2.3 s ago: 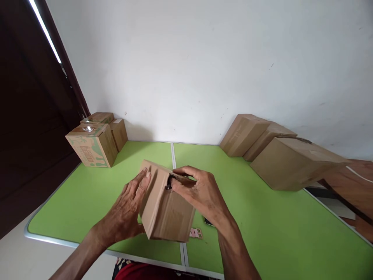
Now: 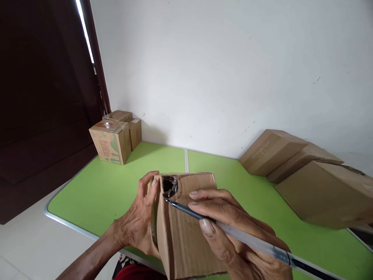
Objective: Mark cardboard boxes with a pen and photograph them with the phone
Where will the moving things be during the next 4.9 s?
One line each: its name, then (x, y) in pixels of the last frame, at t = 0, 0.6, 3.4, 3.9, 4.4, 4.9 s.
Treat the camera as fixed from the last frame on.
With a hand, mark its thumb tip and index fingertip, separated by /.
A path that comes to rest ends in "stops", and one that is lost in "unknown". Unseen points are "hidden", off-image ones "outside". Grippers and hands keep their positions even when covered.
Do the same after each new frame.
small cardboard box with a corner hole: (185, 227) (189, 227) (173, 197) (165, 197) (158, 198) (169, 199)
black and clear pen: (239, 235) (249, 227) hidden (202, 200) stops
smartphone: hidden hidden hidden (177, 215) (190, 219) (226, 226)
left hand: (172, 255)/(156, 179) (168, 249)/(156, 178) (164, 230)/(153, 171) unknown
right hand: (202, 217)/(188, 211) (215, 208)/(203, 204) unknown

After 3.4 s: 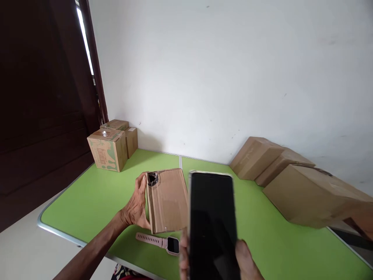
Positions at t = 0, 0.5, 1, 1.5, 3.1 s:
small cardboard box with a corner hole: (167, 201) (161, 201) (154, 202) (164, 202) hidden
smartphone: hidden (171, 214) (182, 216) (217, 228) (207, 204)

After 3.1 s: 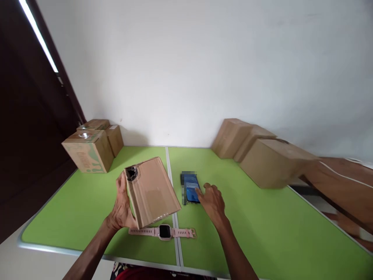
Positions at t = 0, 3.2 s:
right hand: (197, 187)/(200, 187) (130, 162)/(130, 161)

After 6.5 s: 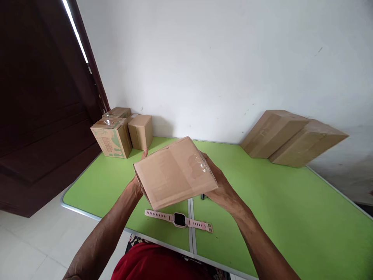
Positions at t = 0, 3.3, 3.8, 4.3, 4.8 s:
flat taped cardboard box with a torn edge: (175, 173) (168, 178) (167, 185) (158, 187) (154, 188)
left hand: (151, 151)/(159, 170) (156, 156)/(157, 153) (167, 167)/(160, 161) (160, 165)/(156, 165) (156, 165)/(151, 166)
right hand: (185, 182)/(189, 147) (179, 183)/(183, 178) (177, 166)/(176, 167) (170, 168)/(166, 161) (164, 172)/(160, 162)

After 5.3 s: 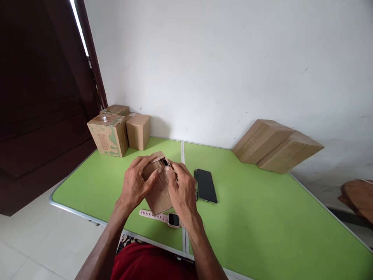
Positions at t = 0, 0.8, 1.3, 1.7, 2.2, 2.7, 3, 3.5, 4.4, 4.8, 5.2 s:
flat taped cardboard box with a torn edge: (159, 185) (158, 183) (148, 179) (158, 178) (152, 177) (159, 177) (164, 179) (163, 182) stops
black and clear pen: (196, 185) (196, 185) (196, 185) (196, 185) (196, 185) (196, 185) (195, 171) (180, 172) (185, 151) (180, 165) (182, 172)
left hand: (158, 167)/(158, 156) (158, 173)/(153, 161) (150, 167)/(140, 155) (157, 164)/(152, 154) (145, 156)/(143, 156) (152, 155)/(149, 154) (155, 156)/(152, 154) (154, 158)/(156, 154) (166, 168)/(162, 151) stops
right hand: (168, 166)/(163, 163) (167, 164)/(161, 166) (155, 157)/(152, 163) (169, 167)/(165, 166) (201, 169)/(195, 164) (199, 193)/(189, 193) (188, 186)/(182, 191) (181, 167)/(184, 168) (171, 167)/(170, 163) (168, 165)/(166, 166) (168, 167)/(166, 169)

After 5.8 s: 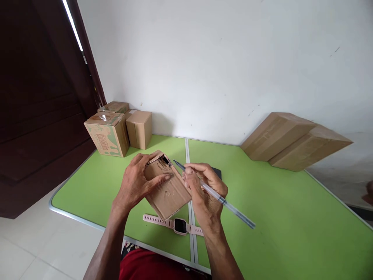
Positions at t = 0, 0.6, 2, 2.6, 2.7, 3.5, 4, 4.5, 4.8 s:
flat taped cardboard box with a torn edge: (166, 187) (165, 188) (167, 189) (170, 190) (169, 190) (155, 178) (168, 190) stops
black and clear pen: (214, 194) (208, 194) (191, 192) stops
smartphone: (217, 174) (217, 174) (212, 177) (236, 191) (232, 191) (186, 196) (226, 187) (224, 197) (227, 200)
left hand: (169, 173)/(160, 154) (169, 174)/(159, 155) (169, 174)/(159, 157) (172, 174)/(163, 158) (173, 175)/(164, 157) (162, 175)/(163, 171) (174, 177)/(164, 159) stops
right hand: (186, 168)/(184, 168) (179, 170)/(175, 169) (207, 178)/(211, 180) (243, 191)/(219, 183) (263, 185)/(211, 182) (205, 180)/(162, 190) (248, 178)/(204, 179) (228, 187)/(216, 190) (228, 194)/(223, 196)

